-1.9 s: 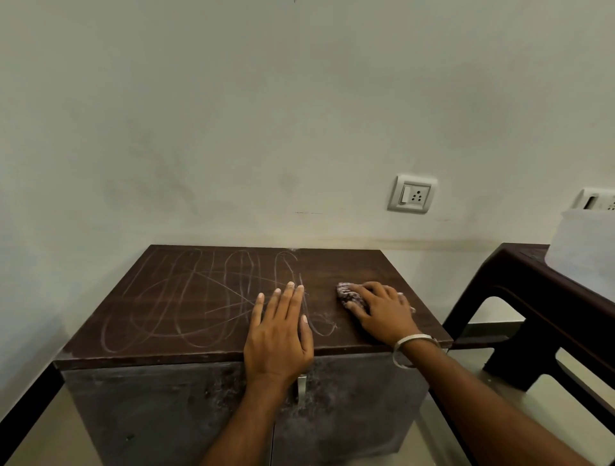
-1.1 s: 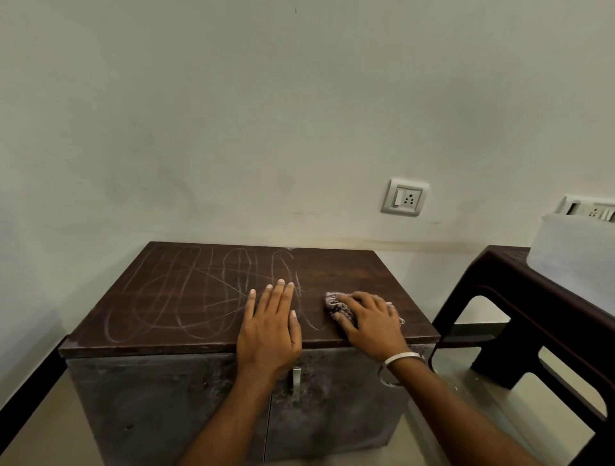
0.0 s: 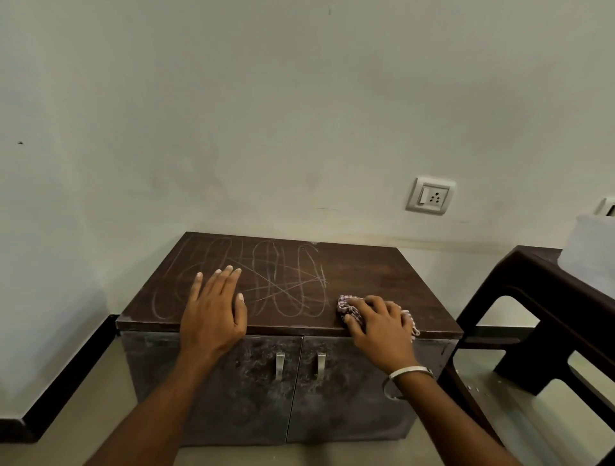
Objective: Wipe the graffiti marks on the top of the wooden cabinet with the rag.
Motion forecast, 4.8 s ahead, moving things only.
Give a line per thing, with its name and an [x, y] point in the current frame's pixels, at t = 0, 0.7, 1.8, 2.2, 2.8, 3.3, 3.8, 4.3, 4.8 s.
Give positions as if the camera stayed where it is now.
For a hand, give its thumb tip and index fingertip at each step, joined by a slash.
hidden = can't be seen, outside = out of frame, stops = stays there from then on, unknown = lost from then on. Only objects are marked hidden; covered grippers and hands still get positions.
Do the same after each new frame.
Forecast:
checkered rag: [365, 310] [354, 306] [312, 292] [344, 289] [311, 282] [357, 281] [318, 276] [330, 271] [345, 268]
right hand: [348, 313]/[348, 297] [341, 310]/[342, 296] [290, 297]/[291, 280] [331, 294]/[333, 278] [287, 285]/[290, 269] [336, 283]/[340, 269] [297, 279]/[302, 265] [307, 272]/[313, 259] [323, 269]/[329, 258]

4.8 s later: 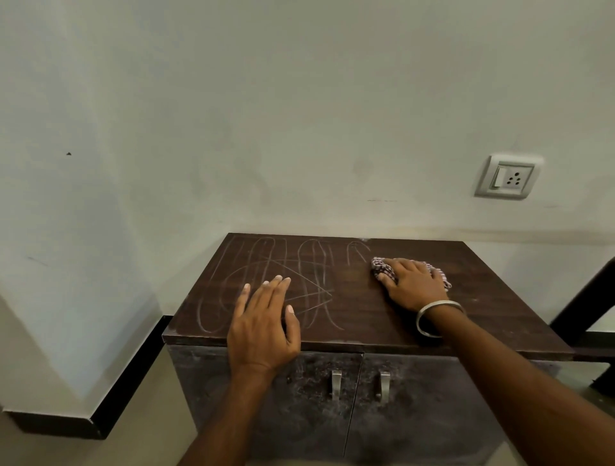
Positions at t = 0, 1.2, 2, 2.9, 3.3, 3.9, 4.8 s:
checkered rag: [405, 270] [373, 258] [381, 251] [369, 241] [376, 240] [333, 238] [335, 248]
right hand: [379, 272]/[384, 258] [350, 260]/[355, 247] [358, 252]/[366, 239] [350, 243]/[356, 233] [358, 240]/[364, 231] [314, 240]/[319, 228] [320, 253]/[319, 238]

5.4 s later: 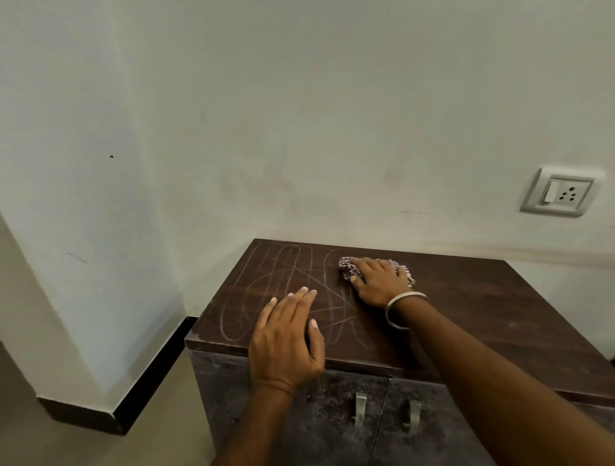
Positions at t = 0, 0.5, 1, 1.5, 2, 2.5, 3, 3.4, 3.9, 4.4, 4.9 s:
checkered rag: [371, 269] [404, 280] [357, 285] [405, 294] [372, 306] [376, 314] [410, 327] [361, 331] [394, 339] [301, 330] [339, 328]
left hand: [314, 322]/[314, 294] [313, 322]/[313, 293] [312, 323]/[312, 292] [313, 321]/[311, 293] [310, 322]/[309, 292] [311, 322]/[309, 293] [281, 316]/[281, 291] [267, 314]/[266, 288] [245, 311]/[245, 286] stops
right hand: [351, 274]/[350, 257] [385, 285]/[384, 266] [334, 293]/[333, 271] [381, 300]/[380, 278] [352, 316]/[347, 291] [351, 324]/[348, 297] [387, 337]/[382, 308] [334, 341]/[331, 311] [369, 349]/[365, 315] [272, 343]/[271, 312] [311, 338]/[310, 309]

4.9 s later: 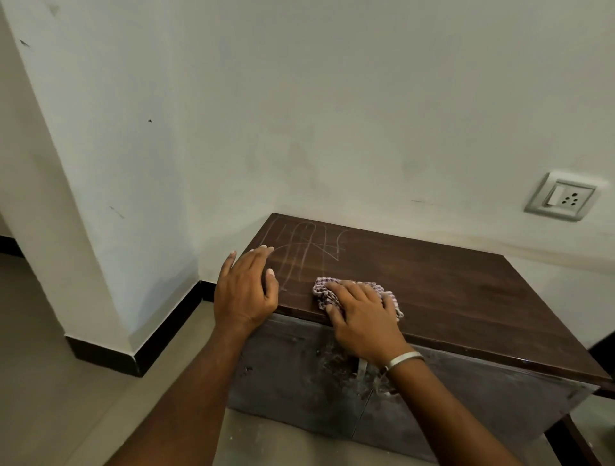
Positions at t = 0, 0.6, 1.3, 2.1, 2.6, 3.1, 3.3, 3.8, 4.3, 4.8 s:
checkered rag: [353, 294] [354, 286] [329, 269] [338, 260] [322, 252] [362, 251] [338, 246] [359, 245] [335, 239] [334, 236]
right hand: [328, 300]/[327, 276] [333, 291]/[332, 269] [306, 273]/[307, 254] [316, 263]/[319, 247] [303, 256]/[305, 239] [342, 252]/[345, 238] [318, 248]/[321, 234] [341, 244]/[344, 233] [317, 241]/[319, 228] [316, 236]/[319, 223]

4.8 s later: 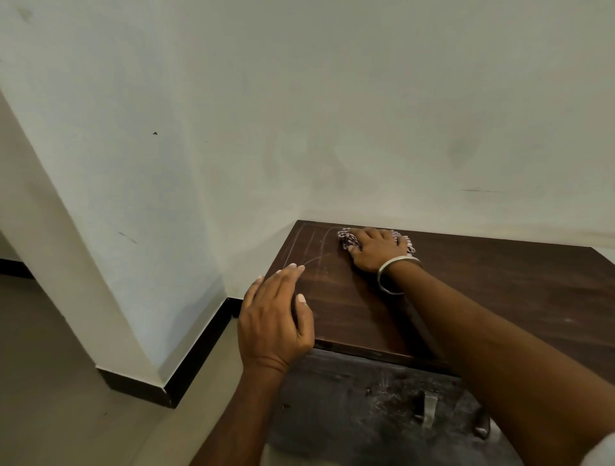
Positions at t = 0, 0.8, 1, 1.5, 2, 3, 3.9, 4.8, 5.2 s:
checkered rag: [371, 241] [359, 232] [359, 232] [351, 230] [402, 239] [358, 255] [358, 237] [322, 224] [313, 226]
left hand: [303, 295]/[301, 270] [302, 295]/[301, 267] [302, 295]/[300, 266] [302, 295]/[301, 267] [300, 296]/[300, 269] [275, 294]/[272, 270] [274, 291]/[272, 267] stops
right hand: [350, 244]/[352, 227] [339, 236]/[342, 220] [340, 235]/[343, 220] [332, 235]/[334, 219] [383, 241]/[387, 226] [336, 259]/[339, 243] [339, 240]/[344, 226] [304, 227]/[308, 213] [295, 228]/[300, 216]

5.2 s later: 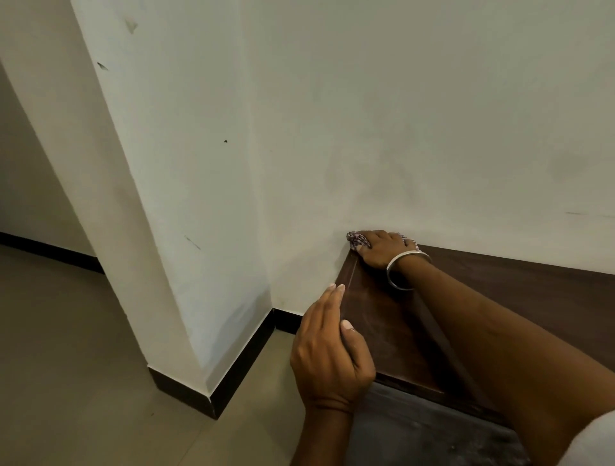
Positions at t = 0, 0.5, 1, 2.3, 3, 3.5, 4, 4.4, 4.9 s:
checkered rag: [377, 243] [382, 250] [419, 256] [367, 285] [364, 310] [358, 312] [384, 348] [510, 370] [448, 360]
left hand: [346, 319]/[345, 284] [346, 318]/[345, 285] [345, 320]/[341, 286] [337, 313]/[324, 282] [302, 316]/[329, 303] [288, 315]/[315, 302] [308, 313]/[325, 302] [332, 307]/[335, 290] [363, 311]/[358, 289]
right hand: [358, 244]/[362, 231] [360, 250]/[364, 236] [398, 257]/[402, 242] [343, 291]/[337, 268] [338, 322]/[331, 292] [329, 324]/[324, 293] [353, 363]/[345, 321] [471, 374]/[462, 330] [408, 377]/[400, 331]

